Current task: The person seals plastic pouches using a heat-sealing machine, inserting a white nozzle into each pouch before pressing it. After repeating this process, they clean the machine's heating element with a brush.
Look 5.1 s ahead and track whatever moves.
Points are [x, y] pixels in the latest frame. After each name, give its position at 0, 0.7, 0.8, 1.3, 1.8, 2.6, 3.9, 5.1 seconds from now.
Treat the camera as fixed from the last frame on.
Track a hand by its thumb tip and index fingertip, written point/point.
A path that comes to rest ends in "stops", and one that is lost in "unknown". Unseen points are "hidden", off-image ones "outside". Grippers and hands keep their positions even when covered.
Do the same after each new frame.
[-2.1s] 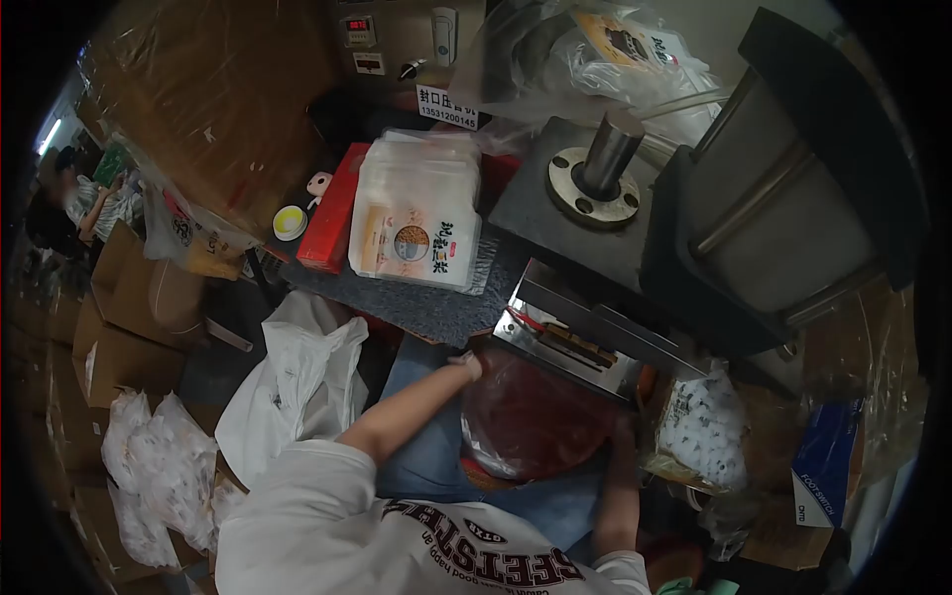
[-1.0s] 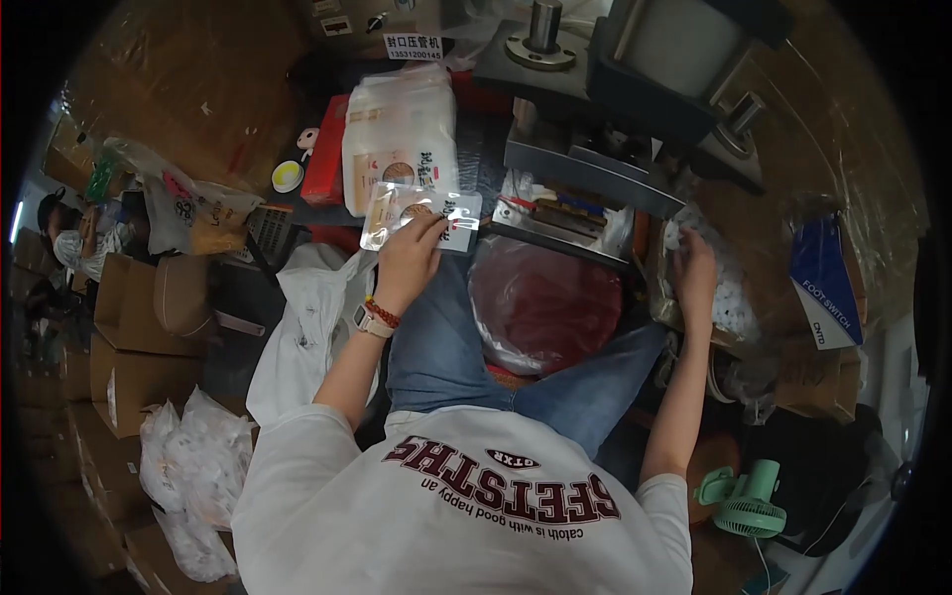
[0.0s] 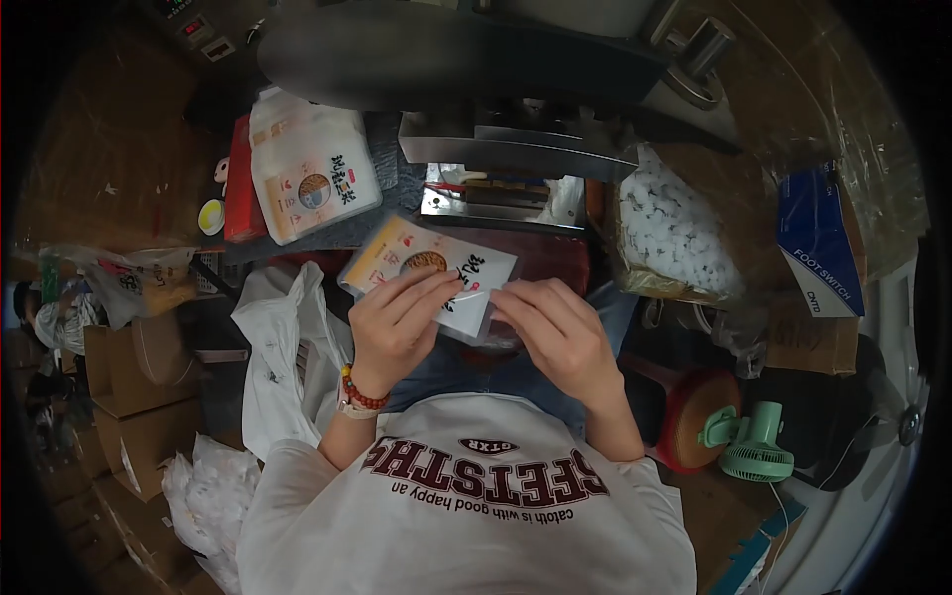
printed plastic pouch: [430, 274] [499, 249] [498, 241] [498, 241] hidden hidden hidden hidden
printed plastic pouch: [318, 189] [318, 189] [318, 189] [385, 249] [480, 278] [506, 257] [486, 259] hidden
printed plastic pouch: hidden hidden hidden [321, 191] [321, 191] [321, 191] [477, 309] [495, 241]
printed plastic pouch: hidden hidden hidden hidden hidden hidden [323, 186] [389, 254]
white plastic nozzle: hidden hidden hidden [496, 261] [568, 281] hidden hidden hidden
left hand: [424, 307]/[453, 282] [492, 217]/[492, 222] [444, 203]/[409, 175] [383, 282]/[402, 252] [456, 286]/[472, 268] [494, 211]/[502, 217] [477, 303]/[492, 281] [386, 280]/[407, 249]
right hand: [507, 312]/[508, 286] [628, 224]/[631, 201] [629, 227]/[630, 204] [516, 281]/[516, 250] [559, 297]/[570, 266] [635, 226]/[639, 210] [519, 316]/[520, 281] [500, 284]/[500, 259]

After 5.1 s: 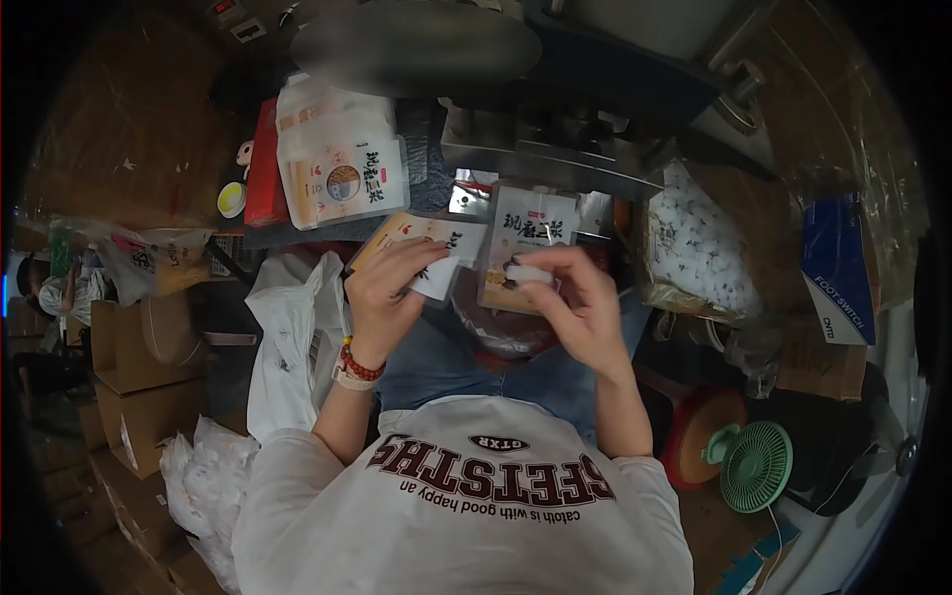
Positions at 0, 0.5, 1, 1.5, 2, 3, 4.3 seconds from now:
printed plastic pouch: [419, 250] [524, 282] [530, 244] [530, 244] hidden hidden hidden
printed plastic pouch: [347, 181] [347, 181] [347, 181] [420, 243] [525, 266] [532, 253] hidden
printed plastic pouch: hidden hidden hidden [346, 176] [346, 176] [408, 240] [533, 250]
printed plastic pouch: hidden hidden hidden hidden hidden [342, 178] [374, 221]
white plastic nozzle: [528, 274] [545, 209] [543, 200] [542, 191] hidden hidden hidden
white plastic nozzle: hidden hidden hidden [567, 276] [543, 247] hidden hidden
left hand: [413, 276]/[437, 246] [529, 255]/[533, 255] [465, 212]/[438, 168] [416, 270]/[437, 243] [505, 287]/[512, 269] [403, 270]/[429, 240] [388, 257]/[398, 223]
right hand: [531, 289]/[533, 264] [632, 250]/[656, 209] [657, 225]/[669, 207] [566, 285]/[564, 264] [562, 276]/[565, 233] [542, 282]/[545, 241] [634, 258]/[647, 231]

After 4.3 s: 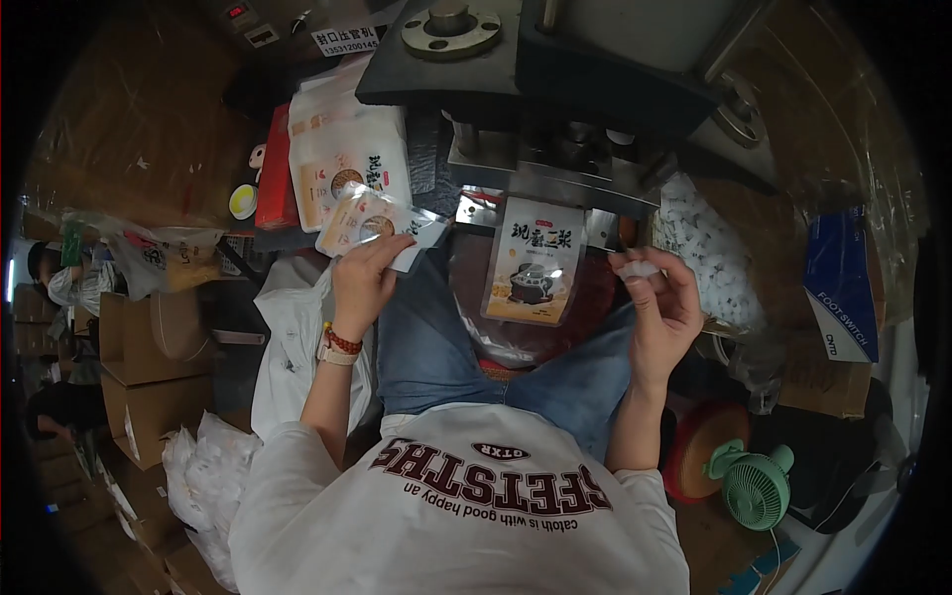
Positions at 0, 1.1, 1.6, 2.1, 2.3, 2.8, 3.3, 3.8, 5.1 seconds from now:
printed plastic pouch: [381, 229] [535, 265] [532, 265] hidden hidden hidden hidden hidden hidden
printed plastic pouch: hidden [352, 185] [389, 244] [523, 308] [538, 289] [536, 255] [536, 255] hidden hidden
printed plastic pouch: hidden hidden [351, 185] [351, 185] [351, 185] [351, 185] [437, 264] [531, 274] hidden
printed plastic pouch: hidden hidden hidden hidden hidden hidden [350, 188] [350, 188] [497, 316]
white plastic nozzle: hidden hidden [675, 253] [547, 301] [555, 210] [551, 210] [546, 209] hidden hidden
white plastic nozzle: hidden hidden hidden hidden hidden hidden [494, 284] [547, 200] hidden
left hand: [394, 264]/[405, 231] [533, 229]/[533, 235] [391, 276]/[410, 242] [504, 299]/[518, 285] [535, 240]/[540, 246] [437, 214]/[414, 175] [422, 293]/[451, 266] [537, 236]/[544, 237] [487, 313]/[505, 295]
right hand: [634, 271]/[648, 245] [663, 260]/[672, 250] [661, 257]/[673, 239] [551, 302]/[554, 269] [660, 260]/[679, 235] [682, 250]/[687, 237] [511, 310]/[512, 289] [688, 246]/[702, 226] [549, 327]/[543, 281]

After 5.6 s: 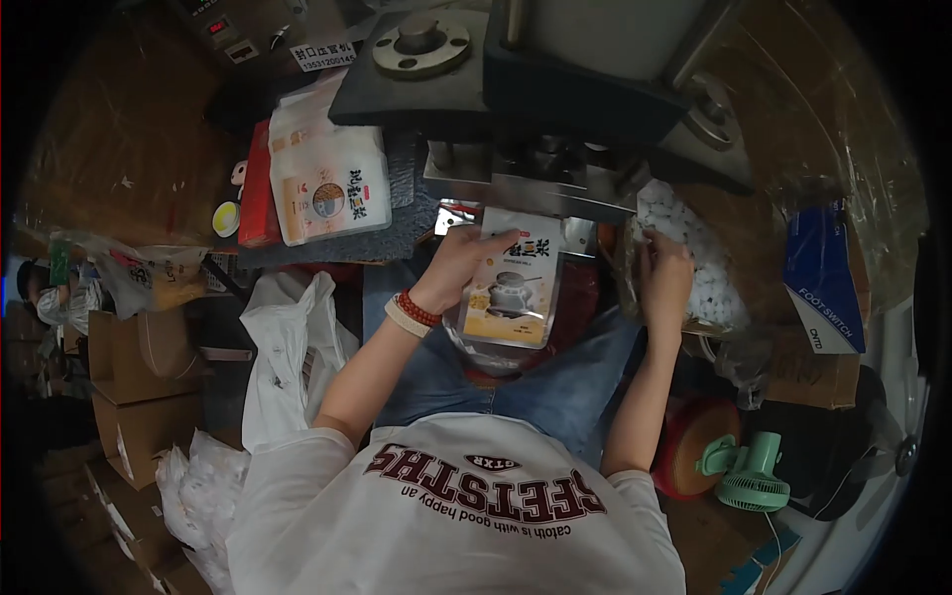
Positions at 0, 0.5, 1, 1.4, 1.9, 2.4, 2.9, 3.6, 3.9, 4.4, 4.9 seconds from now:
printed plastic pouch: [333, 199] [361, 250] [491, 302] [510, 276] [514, 270] hidden hidden hidden hidden hidden hidden
printed plastic pouch: hidden [332, 200] [332, 200] [332, 200] [355, 235] [450, 334] [515, 277] [506, 276] hidden hidden hidden
printed plastic pouch: hidden hidden hidden hidden hidden [331, 200] [331, 200] [387, 263] [463, 334] [517, 279] [514, 266]
printed plastic pouch: hidden hidden hidden hidden hidden hidden hidden [335, 201] [335, 201] [335, 201] [362, 248]
white plastic nozzle: hidden [594, 266] [518, 286] hidden hidden hidden hidden hidden hidden hidden hidden
white plastic nozzle: hidden hidden hidden hidden [661, 242] [483, 320] hidden hidden hidden hidden hidden
white plastic nozzle: hidden hidden hidden hidden hidden hidden hidden [503, 279] [509, 313] hidden hidden
left hand: [514, 236]/[519, 242] [373, 285]/[385, 250] [483, 310]/[494, 296] [514, 231]/[520, 231] [375, 277]/[372, 230] [444, 321]/[464, 296] [516, 235]/[523, 237] [391, 291]/[412, 260] [457, 322]/[473, 304] [512, 235]/[518, 244] [368, 280]/[379, 244]
right hand: [642, 249]/[649, 236] [580, 275]/[592, 256] [519, 314]/[527, 278] [650, 248]/[664, 236] [650, 253]/[661, 240] [492, 330]/[490, 297] [651, 241]/[658, 228] [505, 291]/[532, 232] [504, 324]/[539, 245] [644, 244]/[650, 230] [591, 268]/[632, 224]

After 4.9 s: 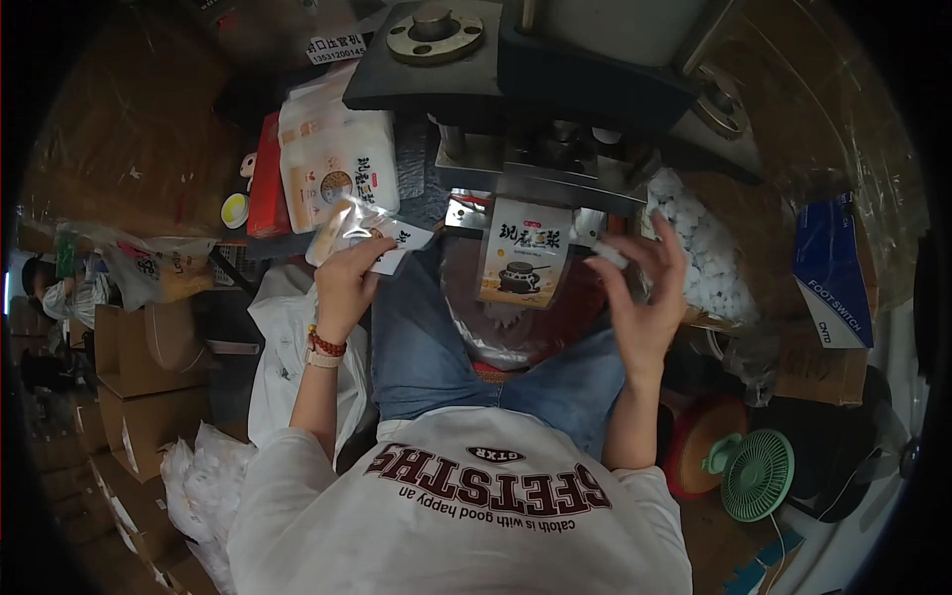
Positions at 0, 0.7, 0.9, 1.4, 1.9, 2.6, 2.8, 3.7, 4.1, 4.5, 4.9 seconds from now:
printed plastic pouch: [372, 238] [518, 292] [528, 266] [523, 262] [523, 262] hidden hidden hidden hidden hidden hidden
printed plastic pouch: [341, 184] [341, 184] [341, 184] [373, 223] [466, 318] [523, 263] [525, 264] hidden hidden hidden hidden
printed plastic pouch: hidden hidden hidden hidden [338, 188] [338, 188] [344, 195] [519, 287] [522, 265] [522, 265] hidden
printed plastic pouch: hidden hidden hidden hidden hidden hidden hidden [341, 188] [341, 188] [382, 252] [497, 302]
white plastic nozzle: [608, 253] [538, 219] [536, 222] [532, 232] [527, 245] hidden hidden hidden hidden hidden hidden
white plastic nozzle: hidden hidden hidden [653, 260] [494, 306] hidden hidden hidden hidden hidden hidden
white plastic nozzle: hidden hidden hidden hidden hidden [668, 231] [625, 255] [535, 212] hidden hidden hidden
white plastic nozzle: hidden hidden hidden hidden hidden hidden hidden hidden hidden [534, 264] [517, 275]
left hand: [378, 270]/[389, 235] [524, 264]/[528, 268] [527, 226]/[534, 229] [379, 259]/[388, 217] [454, 309]/[476, 287] [479, 209]/[468, 199] [395, 233]/[377, 193] [521, 256]/[527, 260] [449, 204]/[439, 189] [389, 278]/[405, 249] [484, 307]/[497, 291]
right hand: [601, 257]/[643, 214] [619, 261]/[637, 226] [656, 233]/[669, 219] [636, 256]/[647, 244] [502, 324]/[491, 283] [659, 237]/[666, 220] [613, 266]/[625, 241] [634, 245]/[654, 214] [663, 246]/[667, 237] [546, 277]/[549, 258] [527, 299]/[527, 257]

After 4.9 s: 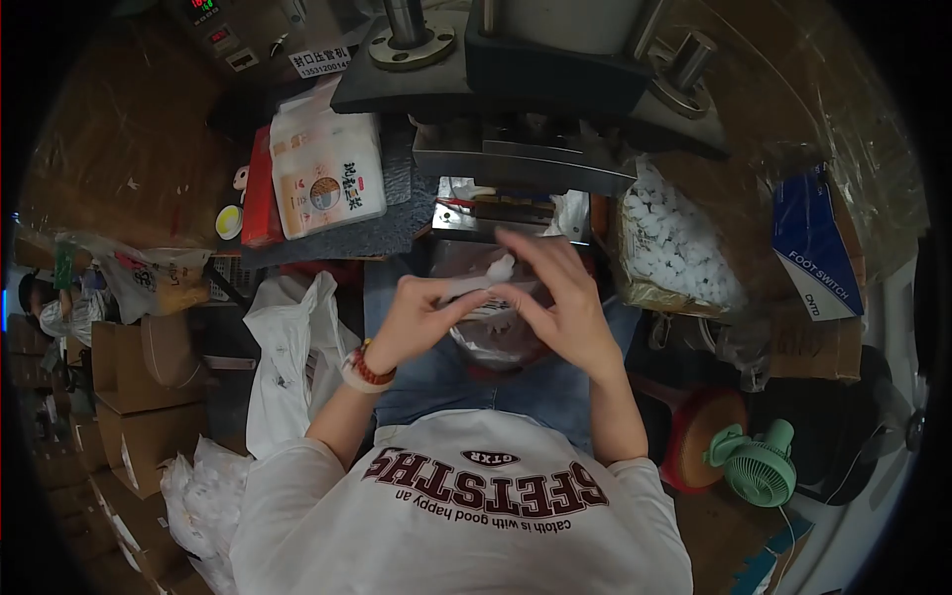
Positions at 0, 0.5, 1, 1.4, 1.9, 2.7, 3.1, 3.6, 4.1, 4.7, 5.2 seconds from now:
printed plastic pouch: [479, 287] [509, 263] [505, 260] hidden hidden hidden hidden hidden hidden hidden hidden
printed plastic pouch: [329, 193] [329, 193] [373, 244] [461, 297] [508, 264] [509, 250] hidden hidden hidden hidden hidden
printed plastic pouch: hidden hidden [331, 192] [331, 192] [331, 192] [430, 288] [499, 280] [498, 245] stops
printed plastic pouch: hidden hidden hidden hidden hidden [328, 193] [328, 193] [328, 193] [388, 258] [332, 253] [373, 245]
white plastic nozzle: hidden hidden [529, 250] [486, 286] [497, 258] [514, 216] hidden hidden hidden hidden hidden
white plastic nozzle: hidden hidden hidden hidden hidden [482, 325] [513, 206] [513, 204] [512, 203] hidden hidden
white plastic nozzle: hidden hidden hidden hidden hidden hidden hidden [640, 230] [474, 262] [580, 281] [501, 298]
left hand: [471, 303]/[484, 287] [506, 227]/[508, 231] [374, 279]/[386, 249] [456, 301]/[469, 280] [504, 226]/[514, 228] [414, 311]/[439, 287] [502, 253]/[508, 256] [413, 218]/[391, 178] [398, 289]/[413, 264] [322, 268]/[327, 238] [380, 276]/[395, 248]
right hand: [511, 289]/[509, 248] [637, 232]/[641, 220] [543, 264]/[548, 237] [502, 306]/[488, 270] [636, 229]/[643, 214] [500, 326]/[492, 295] [615, 238]/[632, 207] [626, 230]/[630, 211] [496, 291]/[481, 256] [567, 298]/[575, 273] [510, 314]/[511, 289]

